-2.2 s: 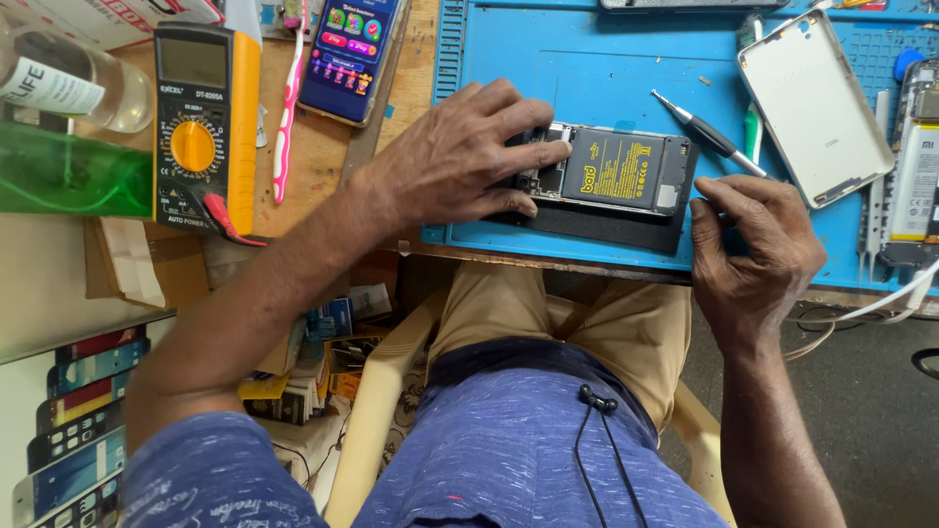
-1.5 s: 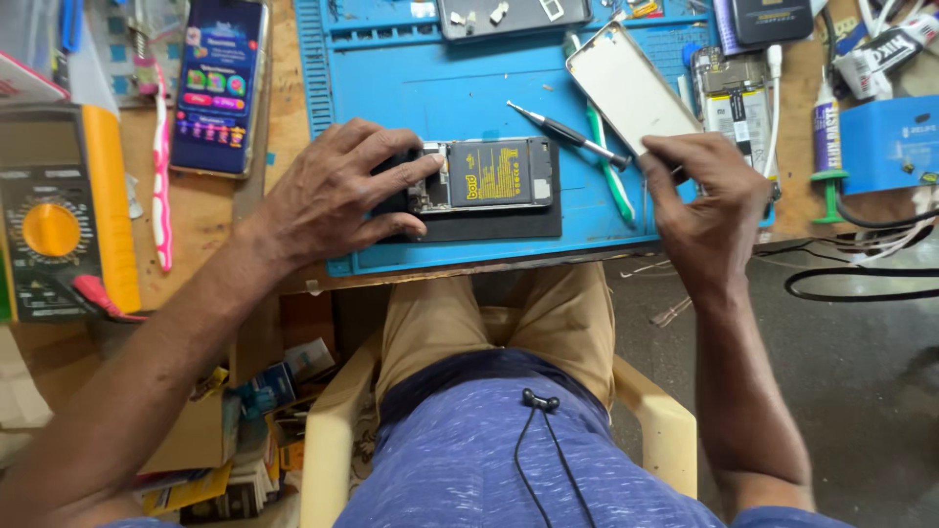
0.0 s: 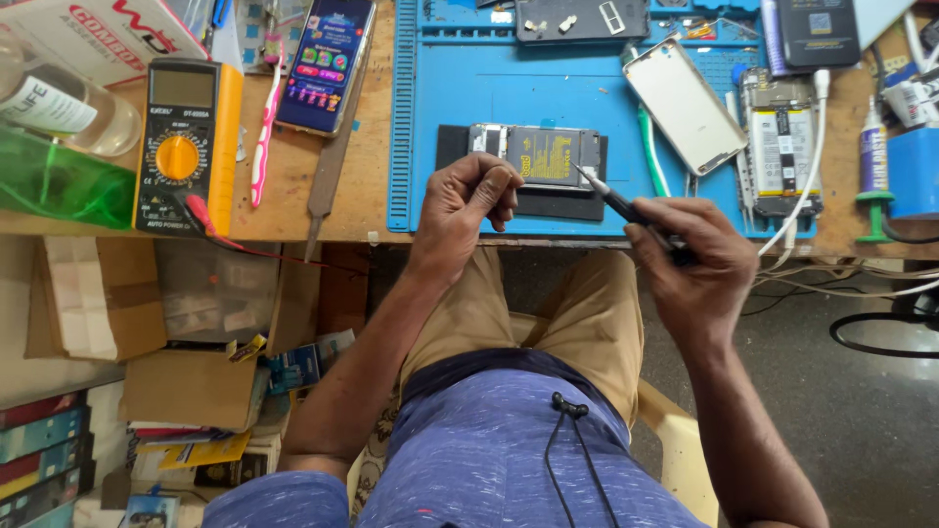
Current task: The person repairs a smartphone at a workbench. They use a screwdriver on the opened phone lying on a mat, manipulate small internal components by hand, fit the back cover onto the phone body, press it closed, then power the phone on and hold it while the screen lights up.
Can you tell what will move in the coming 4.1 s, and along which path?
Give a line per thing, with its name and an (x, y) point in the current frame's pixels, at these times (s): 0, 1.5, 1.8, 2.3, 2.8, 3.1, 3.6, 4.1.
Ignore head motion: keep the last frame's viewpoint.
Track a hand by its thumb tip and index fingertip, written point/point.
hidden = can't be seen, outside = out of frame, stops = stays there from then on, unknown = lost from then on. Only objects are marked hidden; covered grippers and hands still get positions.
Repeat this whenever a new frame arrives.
smartphone with yellow-lettered battery: (536, 158) (536, 158) (536, 158) (538, 149) (532, 146) (531, 143) (522, 140) (522, 140)
black and silver precision screwdriver: (631, 213) (631, 219) (645, 171) (579, 116) (572, 117) (566, 114) (531, 88) (536, 86)
left hand: (506, 171)/(518, 186) (542, 235)/(554, 247) (524, 205)/(546, 201) (522, 186)/(517, 141) (522, 187)/(515, 144) (521, 185)/(516, 137) (517, 181)/(510, 130) (513, 179)/(510, 131)
right hand: (629, 226)/(640, 204) (611, 227)/(700, 182) (616, 177)/(732, 128) (560, 131)/(620, 77) (552, 134)/(603, 81) (547, 130)/(595, 73) (508, 103)/(514, 38) (513, 101)/(524, 39)

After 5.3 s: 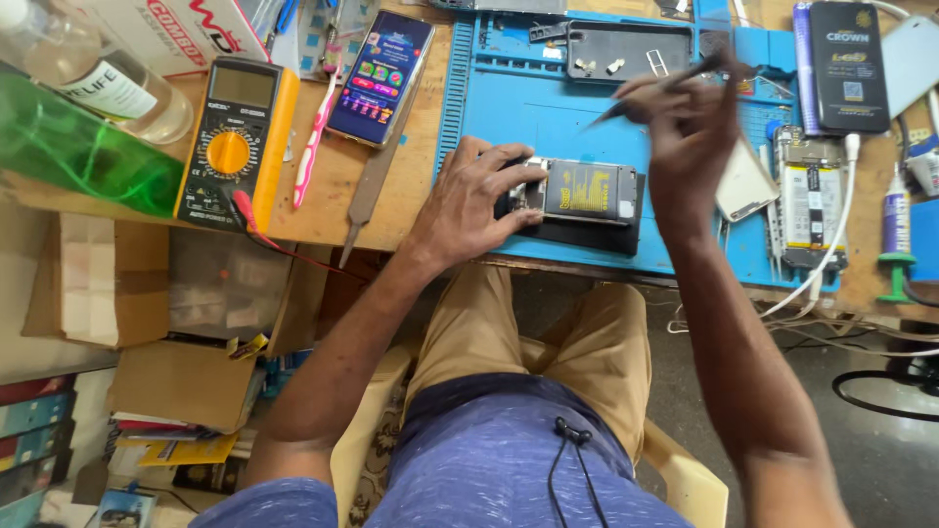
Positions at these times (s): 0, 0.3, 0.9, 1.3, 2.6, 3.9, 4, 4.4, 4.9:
black and silver precision screwdriver: (656, 91) (651, 83) (638, 94) (615, 116) (565, 114) (560, 107) (559, 102) (574, 104) (596, 118)
right hand: (628, 99)/(682, 38) (645, 83)/(702, 31) (627, 99)/(695, 44) (611, 117)/(664, 56) (553, 128)/(560, 69) (550, 115)/(564, 77) (547, 118)/(547, 67) (567, 104)/(586, 39) (583, 125)/(588, 119)

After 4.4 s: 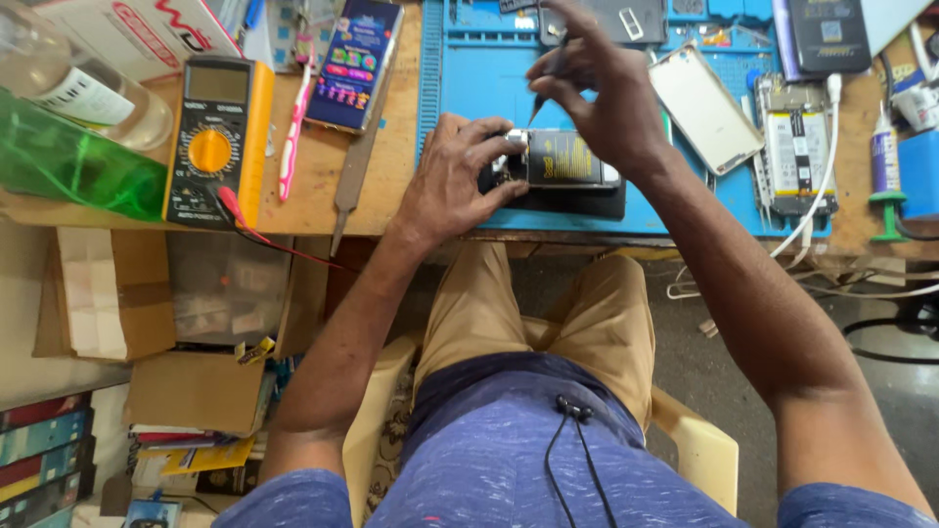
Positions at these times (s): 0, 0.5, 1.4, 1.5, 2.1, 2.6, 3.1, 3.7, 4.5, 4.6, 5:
smartphone with yellow-lettered battery: (558, 158) (544, 160) (462, 143) (462, 147) (472, 162) (501, 153) (522, 142) (534, 133) (550, 132) stops
black and silver precision screwdriver: (549, 79) (587, 93) (603, 79) stops
gold phone back cover: (706, 110) (706, 110) (693, 95) (695, 96) (676, 89) (749, 119) (682, 108) (664, 111) (544, 131) (545, 131) (587, 88)
left hand: (523, 191)/(518, 144) (511, 194)/(517, 134) (411, 132)/(447, 99) (406, 136)/(451, 98) (416, 132)/(464, 100) (434, 125)/(516, 102) (461, 113)/(521, 76) (474, 103)/(533, 67) (494, 106)/(525, 55) (485, 110)/(523, 57) (475, 111)/(548, 71)
right hand: (543, 80)/(554, 11) (562, 102)/(567, 96) (691, 136)/(741, 62) (687, 137)/(738, 59) (699, 101)/(696, 79) (786, 141)/(729, 98) (722, 138)/(665, 105) (719, 133)/(653, 111) (531, 184)/(549, 120) (534, 182)/(556, 119) (612, 128)/(608, 80)

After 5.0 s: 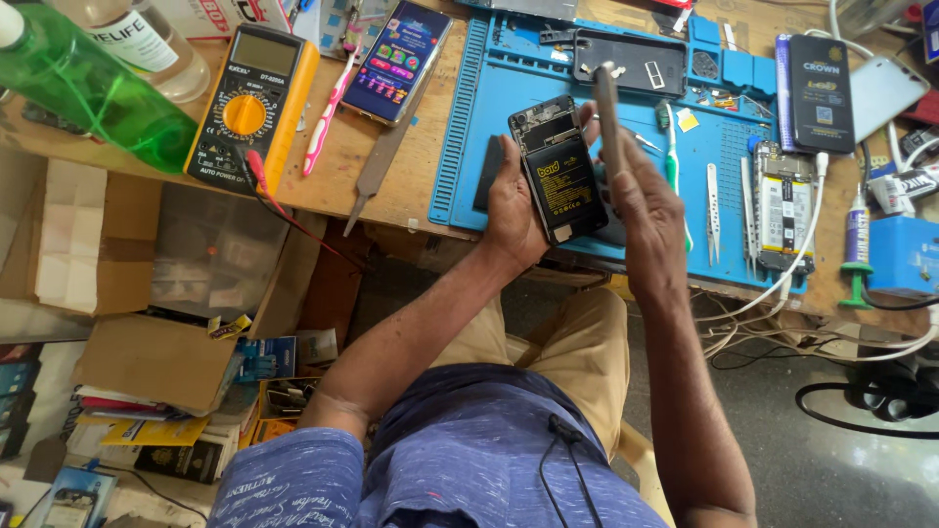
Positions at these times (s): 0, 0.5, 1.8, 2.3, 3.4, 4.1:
smartphone with yellow-lettered battery: (558, 170) (562, 173) (599, 171) (597, 166) (588, 173) (564, 181)
gold phone back cover: (609, 135) (598, 149) (599, 171) (605, 150) (593, 159) (564, 162)
left hand: (496, 138)/(570, 115) (508, 140)/(572, 133) (599, 155)/(602, 137) (585, 146)/(586, 141) (584, 173)/(590, 141) (546, 179)/(554, 154)
right hand: (623, 175)/(623, 133) (620, 182)/(612, 145) (641, 151)/(649, 120) (621, 164)/(631, 141) (607, 177)/(613, 153) (585, 182)/(591, 159)

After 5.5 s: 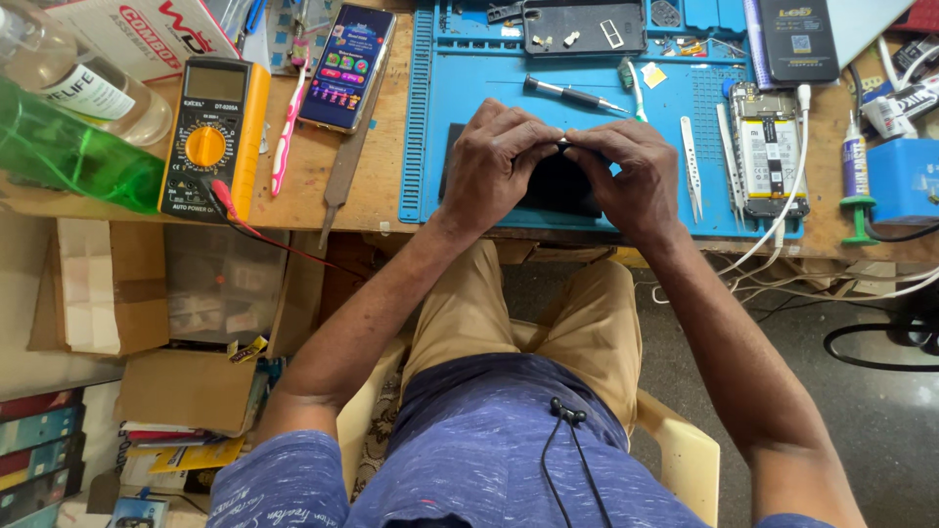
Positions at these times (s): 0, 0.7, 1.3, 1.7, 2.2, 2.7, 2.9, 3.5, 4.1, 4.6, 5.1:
smartphone with yellow-lettered battery: (558, 164) (564, 130) (552, 134) (543, 162) (544, 158) (462, 72) (448, 100) (455, 128) (468, 169) (460, 155) (460, 155)
gold phone back cover: (562, 144) (574, 108) (555, 114) (551, 140) (547, 142) hidden hidden hidden hidden hidden hidden
black phone case: (584, 28) (584, 28) (584, 28) (584, 28) (584, 28) (584, 28) (584, 28) (584, 28) (575, 42) (569, 42) (587, 31)
left hand: (556, 146)/(556, 133) (540, 126)/(544, 110) (523, 128)/(512, 95) (543, 142)/(546, 132) (507, 141)/(516, 132) (448, 68)/(452, 56) (424, 98)/(416, 61) (447, 121)/(445, 71) (460, 158)/(442, 126) (533, 157)/(521, 101) (533, 150)/(531, 104)
right hand: (569, 155)/(570, 134) (587, 146)/(600, 116) (568, 143)/(573, 111) (551, 154)/(553, 132) (569, 162)/(573, 129) (702, 139)/(706, 119) (672, 159)/(676, 148) (579, 142)/(581, 121) (608, 57)/(614, 53) (618, 51)/(614, 39) (612, 61)/(598, 45)

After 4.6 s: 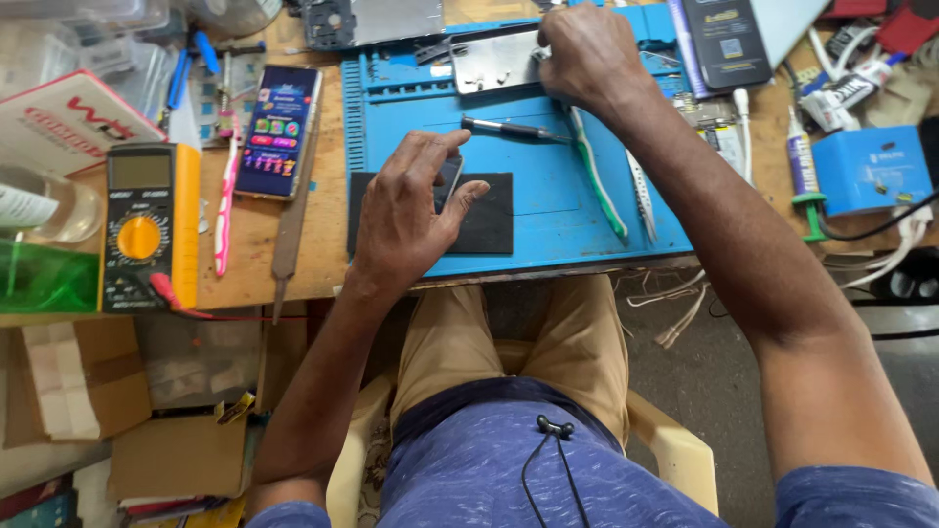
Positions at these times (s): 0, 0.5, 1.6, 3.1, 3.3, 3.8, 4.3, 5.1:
small metal SIM tray: hidden hidden (487, 255) (513, 171) (533, 171) (539, 182) stops
left hand: (483, 191)/(462, 136) (481, 183)/(472, 138) (481, 253)/(482, 252) (487, 175)/(500, 174) (507, 170)/(516, 168) (521, 176)/(530, 192) (516, 167)/(522, 188) (535, 172)/(541, 170)
right hand: (560, 61)/(554, 50) (551, 78)/(534, 64) (557, 137)/(558, 126) (556, 166)/(559, 157) (559, 173)/(561, 161) (557, 173)/(558, 182) (582, 180)/(587, 171) (545, 172)/(544, 169)

